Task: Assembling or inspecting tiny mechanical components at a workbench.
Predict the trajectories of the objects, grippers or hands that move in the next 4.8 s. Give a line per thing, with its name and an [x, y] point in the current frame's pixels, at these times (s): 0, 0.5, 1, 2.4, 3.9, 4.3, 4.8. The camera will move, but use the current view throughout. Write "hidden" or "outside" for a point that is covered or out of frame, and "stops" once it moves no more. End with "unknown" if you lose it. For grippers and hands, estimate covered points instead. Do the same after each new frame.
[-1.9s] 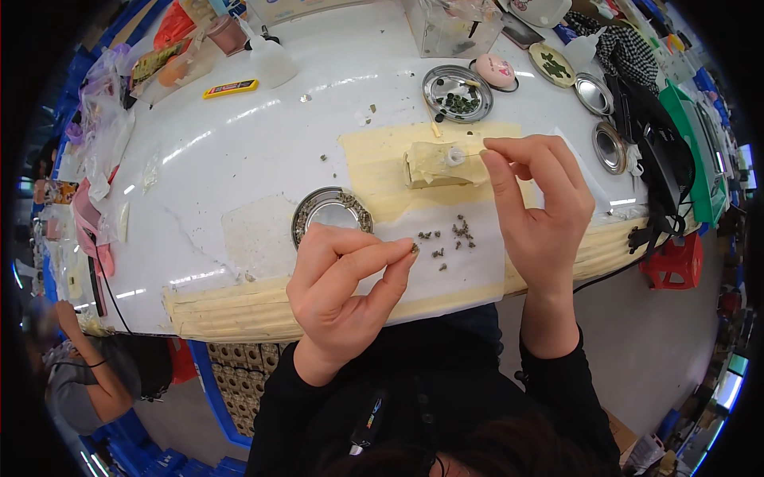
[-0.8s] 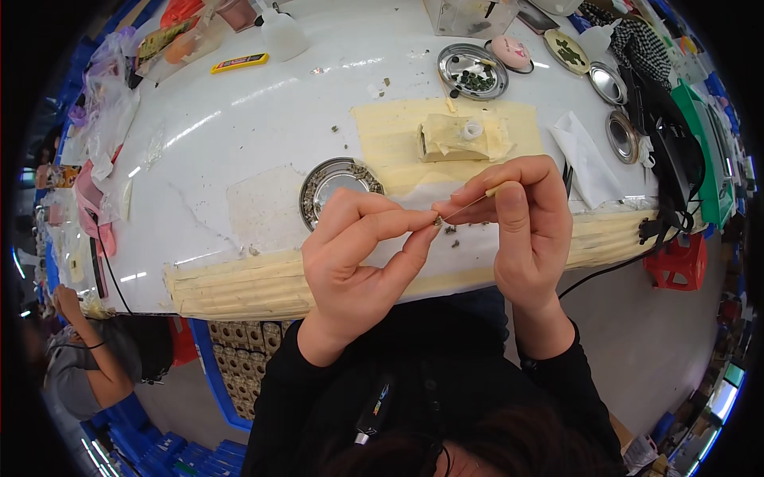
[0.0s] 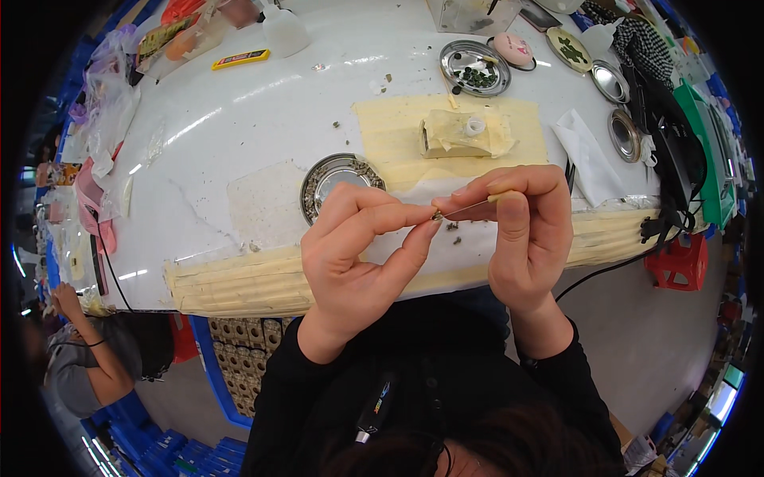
thin needle applicator with yellow handle: [479, 203] [478, 203] [477, 203] [498, 116] [487, 124] stops

